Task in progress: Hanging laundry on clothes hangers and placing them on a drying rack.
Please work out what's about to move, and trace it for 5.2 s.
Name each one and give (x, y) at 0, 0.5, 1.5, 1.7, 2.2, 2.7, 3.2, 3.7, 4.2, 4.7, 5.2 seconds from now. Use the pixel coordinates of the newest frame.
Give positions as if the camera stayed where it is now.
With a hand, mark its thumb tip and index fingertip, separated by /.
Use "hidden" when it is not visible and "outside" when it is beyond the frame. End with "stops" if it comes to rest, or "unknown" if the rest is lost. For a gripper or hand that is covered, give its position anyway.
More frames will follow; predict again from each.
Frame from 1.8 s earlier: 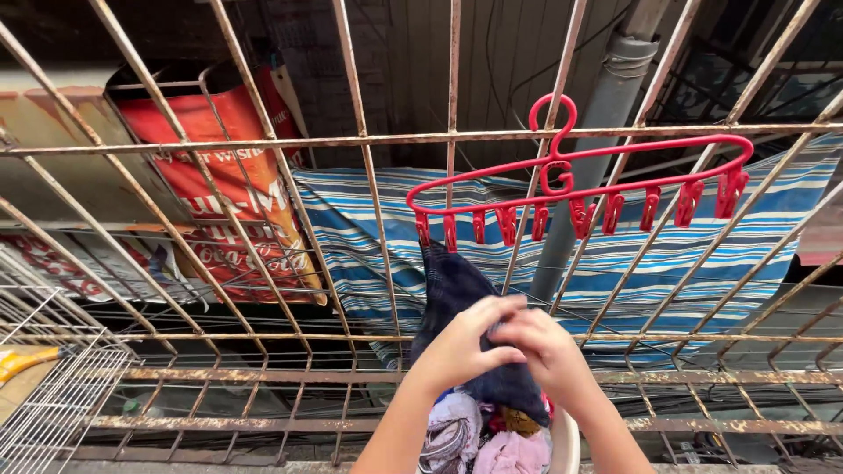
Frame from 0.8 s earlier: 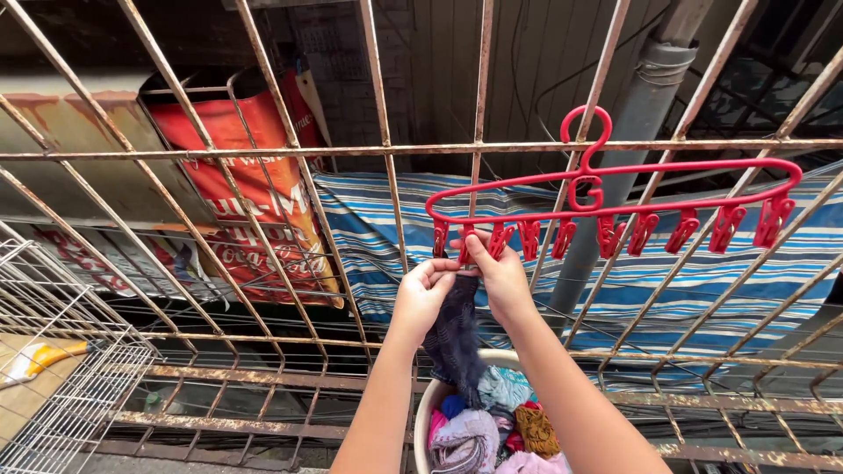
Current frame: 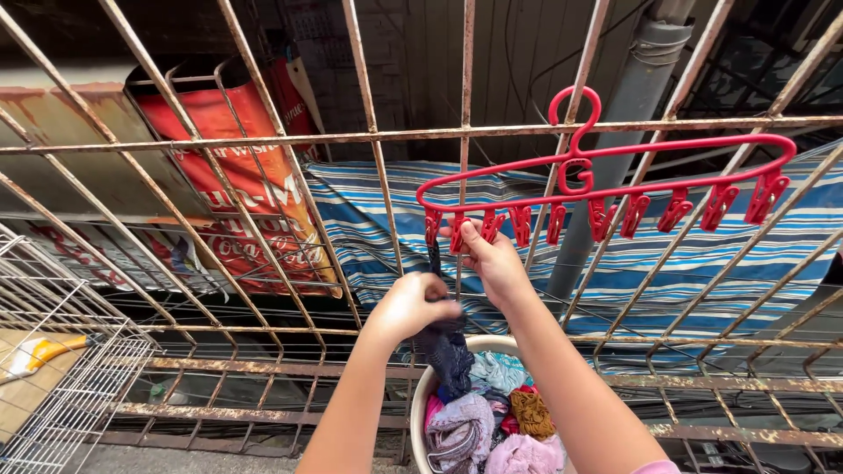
navy plaid underwear: (445, 340) (448, 332) (460, 324) (458, 327) (453, 330) (453, 338) (467, 338) (475, 333) (444, 386) stops
mustard yellow underwear: (531, 412) (531, 412) (531, 412) (531, 412) (531, 412) (531, 412) (531, 412) (531, 412) (526, 415) (540, 471) (528, 448)
left hand: (451, 307)/(443, 298) (444, 278)/(441, 270) (449, 246)/(441, 241) (446, 245)/(439, 241) (447, 272)/(440, 252) (447, 262)/(445, 256) (452, 256)/(449, 249) (449, 337)/(433, 331) (441, 390)/(434, 372) (472, 430)/(472, 398) (512, 437)/(512, 433)
right hand: (467, 223)/(452, 220) (469, 224)/(452, 223) (473, 229)/(461, 232) (472, 229)/(453, 236) (471, 229)/(455, 233) (471, 229)/(467, 235) (472, 229)/(458, 232) (484, 289)/(480, 281) (529, 420)/(538, 403) outside (543, 420)/(543, 420)

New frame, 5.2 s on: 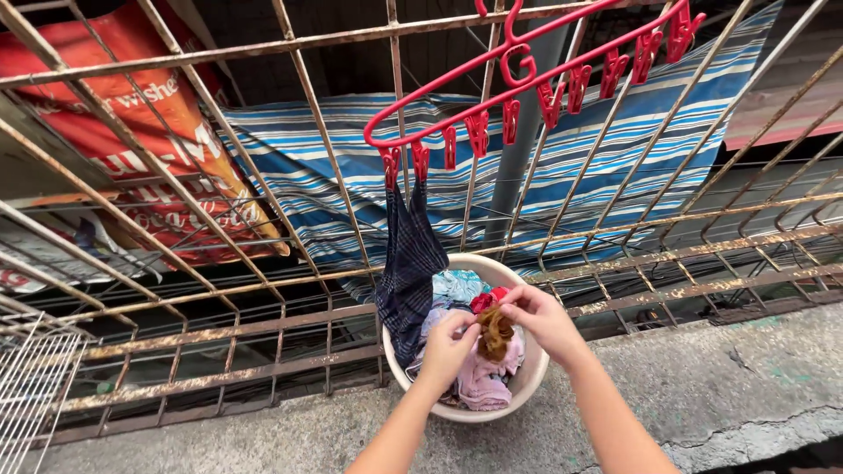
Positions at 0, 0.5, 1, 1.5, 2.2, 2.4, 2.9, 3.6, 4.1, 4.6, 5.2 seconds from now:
mustard yellow underwear: (494, 332) (450, 300) (458, 304) (467, 304) (542, 298) (535, 302) (519, 311) (486, 242) (489, 223) (493, 221) (506, 248)
left hand: (478, 330)/(477, 328) (381, 281)/(391, 283) (399, 252)/(400, 255) (407, 247)/(409, 251) (391, 250)/(389, 251) (365, 251)/(368, 255) (389, 241)/(394, 238) (426, 184)/(440, 180) (439, 183)/(441, 183) (438, 177)/(436, 177) (508, 221)/(498, 191)
right hand: (503, 309)/(503, 309) (555, 282)/(552, 277) (561, 301)/(553, 283) (543, 308)/(548, 318) (586, 227)/(591, 223) (602, 236)/(601, 233) (605, 221)/(605, 213) (442, 145)/(430, 140) (455, 138)/(439, 140) (451, 138)/(435, 145) (513, 208)/(510, 190)

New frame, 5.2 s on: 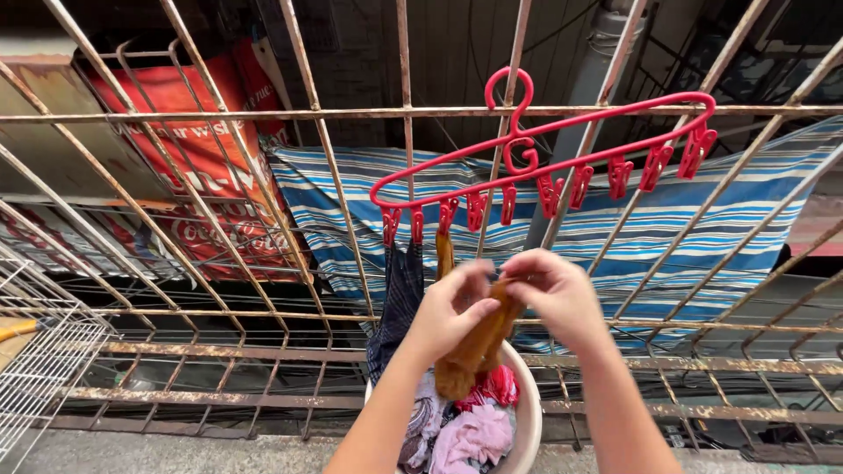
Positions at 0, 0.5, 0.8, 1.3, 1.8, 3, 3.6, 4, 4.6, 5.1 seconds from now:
mustard yellow underwear: (474, 336) (475, 333) (465, 319) (461, 313) (461, 317) (462, 332) (461, 339) (437, 343) (461, 327) (461, 327)
red plaid underwear: (495, 386) (495, 386) (495, 386) (495, 386) (495, 386) (495, 386) (495, 386) (495, 386) (491, 385) (499, 407)
left hand: (494, 303)/(488, 271) (485, 282)/(480, 281) (465, 259)/(466, 252) (452, 247)/(462, 241) (460, 239)/(460, 235) (439, 347)/(428, 353) (383, 345)/(378, 340) (382, 339)/(379, 342) (413, 355)/(412, 336) (489, 407)/(483, 390)
right hand: (507, 288)/(507, 270) (505, 270)/(518, 256) (493, 231)/(498, 208) (494, 202)/(474, 203) (487, 202)/(481, 208) (498, 378)/(487, 361) (554, 374)/(545, 368) (510, 369)/(503, 368) (510, 397)/(513, 373) (518, 404)/(509, 380)

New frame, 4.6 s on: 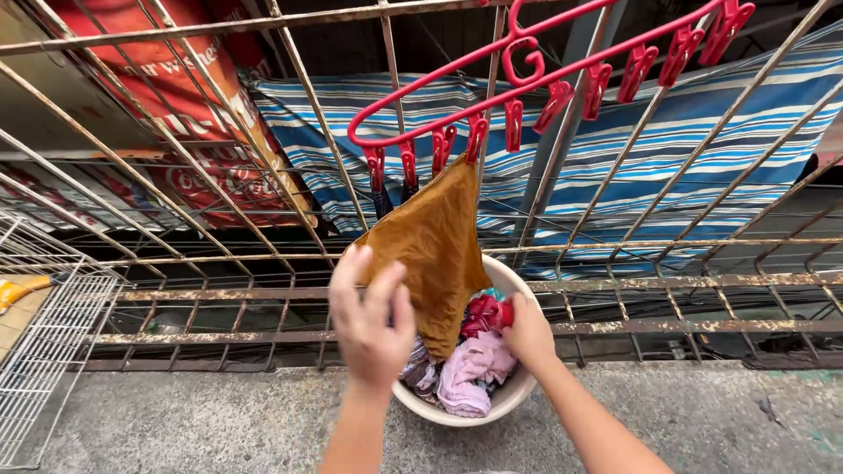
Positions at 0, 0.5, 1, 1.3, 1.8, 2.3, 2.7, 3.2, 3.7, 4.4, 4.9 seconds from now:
red plaid underwear: (490, 313) (496, 333) (458, 345) (464, 346) (470, 360) (470, 359) (482, 347) (485, 348) (498, 326) (539, 259) (529, 217)
left hand: (399, 287)/(396, 269) (486, 334)/(480, 318) (432, 308)/(438, 309) (462, 317)/(462, 315) (448, 324)/(455, 325) (402, 332)/(404, 322) (394, 333)/(386, 332) (410, 313)/(397, 306) (395, 278)/(392, 274) (503, 173)/(501, 170) (493, 164)/(492, 162)
right hand: (510, 324)/(512, 301) (516, 329)/(507, 307) (519, 340)/(514, 330) (477, 344)/(481, 323) (488, 334)/(490, 326) (596, 307)/(577, 289) (587, 303)/(582, 291) (597, 301)/(593, 292) (636, 274)/(634, 268) (533, 132)/(516, 132) (519, 109)/(504, 116)

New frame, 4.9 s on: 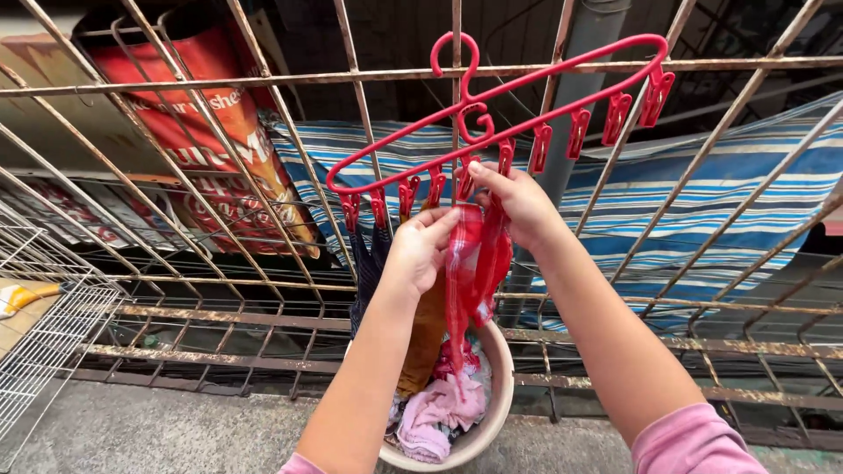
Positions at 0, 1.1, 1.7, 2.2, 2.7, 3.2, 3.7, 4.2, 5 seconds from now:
red plaid underwear: (477, 263) (465, 274) (471, 271) (485, 293) (520, 352) (516, 368) (505, 297) (462, 295) (474, 295)
left hand: (454, 212)/(456, 210) (455, 198)/(456, 194) (453, 190)/(451, 184) (524, 322)/(517, 259) (517, 394)/(504, 374) (495, 367)/(490, 361) (513, 245)/(512, 241) (490, 202)/(490, 199) (476, 242)/(456, 242)
right hand: (475, 165)/(464, 169) (479, 157)/(469, 175) (478, 161)/(465, 166) (536, 280)/(542, 255) (625, 309)/(617, 295) (625, 300)/(616, 300) (537, 208)/(525, 210) (517, 156)/(494, 153) (489, 235)/(475, 222)

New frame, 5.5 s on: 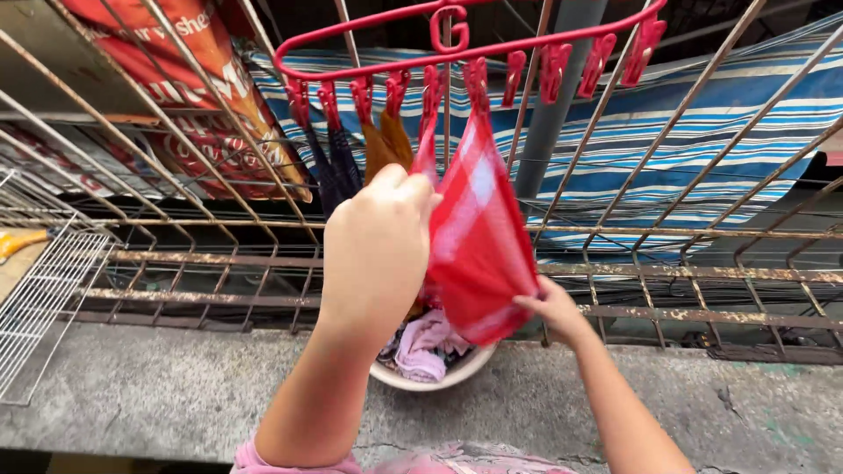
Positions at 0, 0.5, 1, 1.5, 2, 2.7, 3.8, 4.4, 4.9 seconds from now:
red plaid underwear: (477, 237) (486, 234) (417, 217) (452, 182) stops
crimson plaid underwear: hidden hidden hidden (433, 291) (427, 303) (424, 325) (548, 353) (567, 272) (577, 253)
left hand: (442, 202)/(425, 212) (423, 217)/(425, 203) (338, 229)/(334, 206) (419, 322)/(425, 310) (425, 322)/(419, 280) (369, 288)/(373, 287) (502, 318)/(503, 297) (424, 239)/(423, 229) (450, 211)/(448, 200)
right hand: (515, 303)/(511, 285) (558, 285)/(557, 285) (503, 286)/(523, 259) (456, 303)/(454, 288) (446, 318)/(453, 316) (519, 330)/(527, 332) (566, 252)/(562, 254) (781, 168)/(766, 169) (787, 184)/(773, 190)

